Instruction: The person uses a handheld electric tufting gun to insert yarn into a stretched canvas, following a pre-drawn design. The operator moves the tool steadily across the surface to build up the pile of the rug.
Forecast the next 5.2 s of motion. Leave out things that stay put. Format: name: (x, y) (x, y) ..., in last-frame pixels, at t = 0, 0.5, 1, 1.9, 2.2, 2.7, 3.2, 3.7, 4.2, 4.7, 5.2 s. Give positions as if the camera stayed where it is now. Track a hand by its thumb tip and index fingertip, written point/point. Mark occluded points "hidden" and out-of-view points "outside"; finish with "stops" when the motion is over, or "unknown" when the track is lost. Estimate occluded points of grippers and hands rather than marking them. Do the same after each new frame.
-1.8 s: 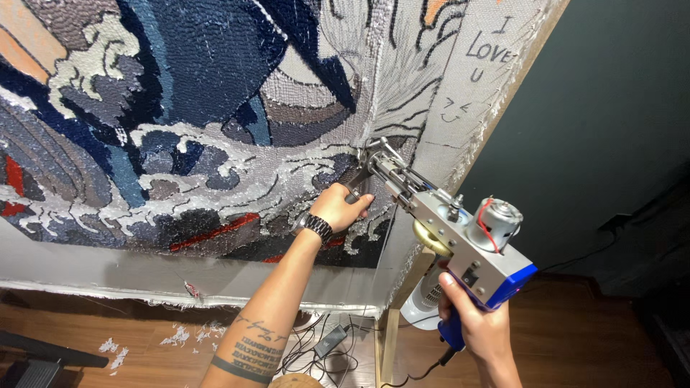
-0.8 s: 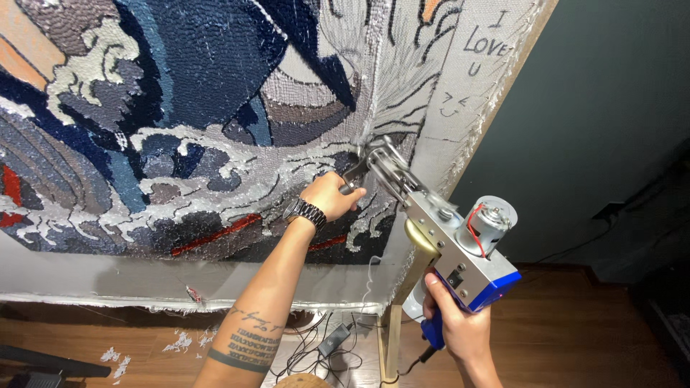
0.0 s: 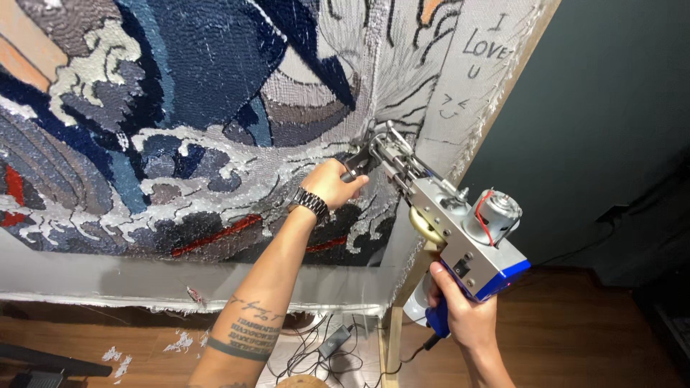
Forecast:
silver and blue electric tufting gun: (455, 231) (455, 227) (465, 224) (474, 202) (476, 199) (482, 197) (504, 218) (535, 229) (519, 246) (503, 245) (502, 250)
left hand: (368, 178)/(352, 199) (367, 178)/(351, 197) (372, 174)/(349, 191) (372, 153)/(355, 173) (373, 149)/(355, 169) (378, 148)/(355, 169) (413, 185)/(420, 187) (424, 194)/(427, 193) (419, 213)/(420, 210) (416, 211)/(414, 214) (417, 216)/(414, 218)
right hand: (435, 266)/(442, 284) (436, 263)/(440, 278) (444, 261)/(455, 275) (450, 244)/(457, 258) (454, 241)/(460, 261) (461, 241)/(462, 241) (488, 263)/(480, 252) (513, 275)/(513, 266) (505, 290)/(498, 288) (492, 292)/(496, 312) (489, 294)/(495, 320)

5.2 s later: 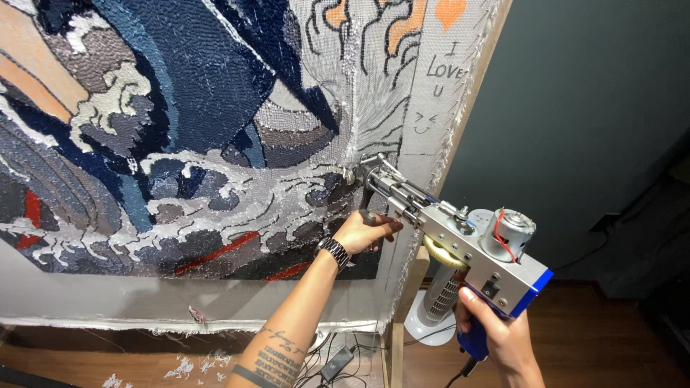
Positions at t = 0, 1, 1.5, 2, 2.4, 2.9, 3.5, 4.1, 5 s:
silver and blue electric tufting gun: (475, 251) (463, 246) (453, 240) (445, 237) (446, 233) (444, 230) (449, 215) (453, 207) (487, 221)
left hand: (400, 224)/(399, 227) (395, 226)/(391, 236) (390, 218)/(383, 229) (380, 208)/(376, 222) (374, 204)/(374, 221) (371, 195)/(372, 218) (373, 180)/(372, 201) (373, 169)/(372, 194) (400, 202)/(407, 204)
right hand: (462, 291)/(470, 315) (451, 285)/(448, 284) (439, 276)/(439, 276) (429, 271)/(433, 274) (430, 268)/(439, 280) (427, 264)/(436, 277) (432, 253)/(439, 261) (436, 243)/(442, 257) (476, 268)/(478, 275)

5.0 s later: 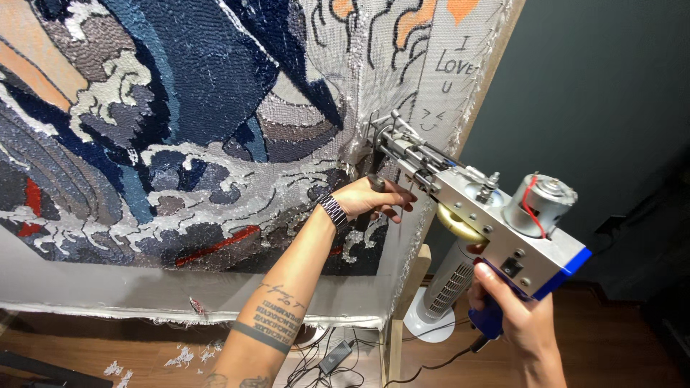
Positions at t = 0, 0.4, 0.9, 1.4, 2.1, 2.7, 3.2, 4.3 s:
silver and blue electric tufting gun: (493, 221) (517, 231) (492, 244) (472, 238) (457, 230) (453, 228) (455, 227) (462, 210)
left hand: (404, 200)/(411, 201) (420, 211)/(422, 211) (406, 234)/(412, 233) (398, 232)/(403, 231) (397, 214)/(396, 219) (389, 206)/(391, 213) (390, 204)/(368, 211) (389, 187)/(386, 194)
right hand: (480, 269)/(482, 276) (506, 280)/(505, 284) (481, 289)/(481, 291) (462, 277)/(454, 273) (439, 266)/(446, 270) (438, 264)/(445, 281) (438, 262)/(444, 274) (447, 247)/(447, 248)

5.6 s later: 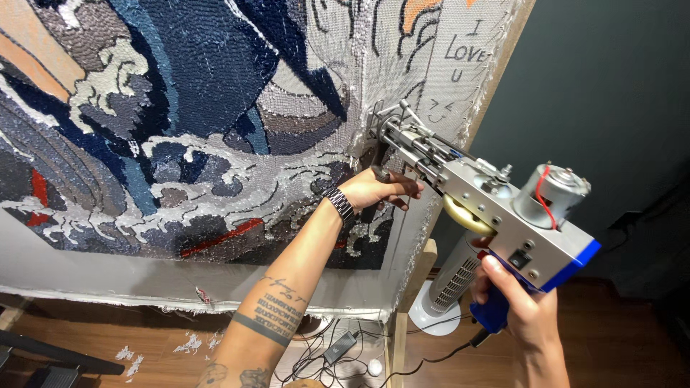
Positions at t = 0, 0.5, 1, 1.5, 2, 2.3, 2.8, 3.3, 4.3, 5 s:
silver and blue electric tufting gun: (498, 214) (524, 235) (510, 238) (485, 235) (481, 231) (471, 224) (455, 225) (456, 225) (463, 214) (472, 217)
left hand: (416, 187)/(422, 189) (425, 208)/(425, 209) (413, 225)/(415, 227) (407, 232)/(412, 228) (405, 226)/(407, 225) (406, 218)/(405, 217) (397, 200)/(397, 202) (393, 196)/(392, 196) (395, 185)/(393, 187) (404, 185)/(406, 186)
right hand: (488, 261)/(480, 249) (515, 283)/(499, 265) (501, 288)/(500, 289) (475, 280)/(481, 291) (470, 272)/(471, 272) (457, 265)/(466, 281) (438, 263)/(445, 278) (440, 260)/(446, 272) (448, 251)/(447, 257) (460, 258)/(455, 250)

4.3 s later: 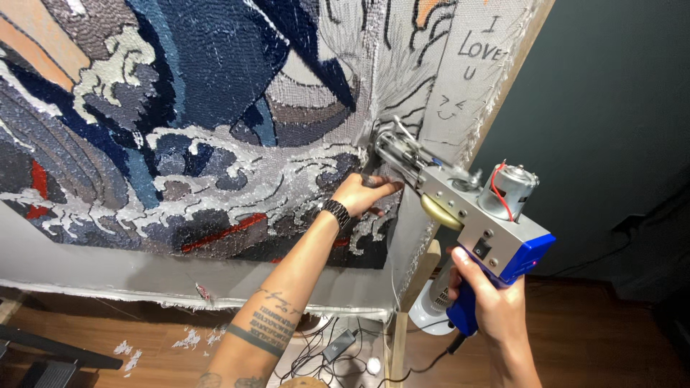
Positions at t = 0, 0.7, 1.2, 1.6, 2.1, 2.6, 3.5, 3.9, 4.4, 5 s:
silver and blue electric tufting gun: (471, 214) (480, 217) (515, 234) (511, 240) (499, 237) (493, 232) (458, 228) (472, 227) (475, 224) (478, 214)
left hand: (402, 184)/(399, 186) (410, 184)/(412, 185) (430, 189)/(431, 190) (423, 209)/(426, 210) (417, 219)/(418, 223) (418, 220)/(414, 223) (407, 201)/(404, 206) (391, 201)/(394, 196) (390, 202)/(391, 198) (389, 191)/(391, 184)
right hand: (456, 251)/(455, 258) (469, 259)/(463, 251) (507, 282)/(497, 265) (501, 286)/(500, 288) (490, 281)/(495, 287) (484, 277)/(486, 278) (443, 268)/(449, 270) (458, 262)/(458, 269) (463, 263)/(451, 264) (464, 254)/(457, 254)

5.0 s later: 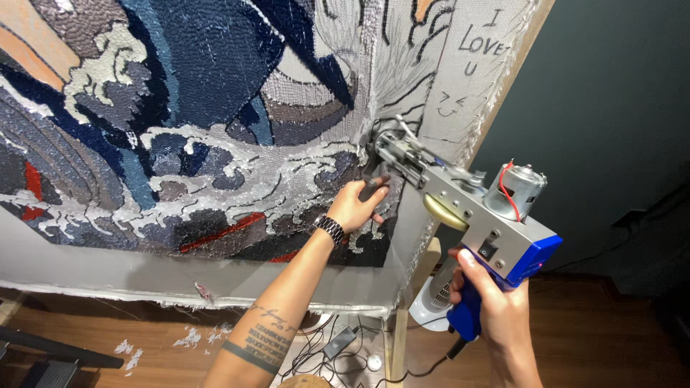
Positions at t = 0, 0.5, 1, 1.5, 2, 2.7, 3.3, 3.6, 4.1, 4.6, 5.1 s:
silver and blue electric tufting gun: (477, 212) (482, 209) (504, 223) (524, 233) (541, 243) (502, 230) (503, 231) (502, 227) (495, 223) (469, 216) (479, 217)
left hand: (387, 189)/(389, 182) (390, 186)/(391, 178) (411, 198)/(419, 203) (426, 205)/(428, 209) (432, 207)/(434, 211) (416, 207)/(417, 206) (416, 207)/(418, 206) (415, 202)/(416, 202) (413, 199)/(416, 200) (403, 191)/(409, 193) (392, 194)/(396, 192)
right hand: (463, 254)/(455, 253) (468, 253)/(468, 245) (498, 272)/(496, 275) (522, 287)/(496, 271) (540, 298)/(508, 273) (496, 277)/(499, 273) (499, 281)/(497, 267) (497, 275)/(497, 265) (486, 268)/(490, 270) (456, 261)/(461, 277) (460, 257)/(463, 266)

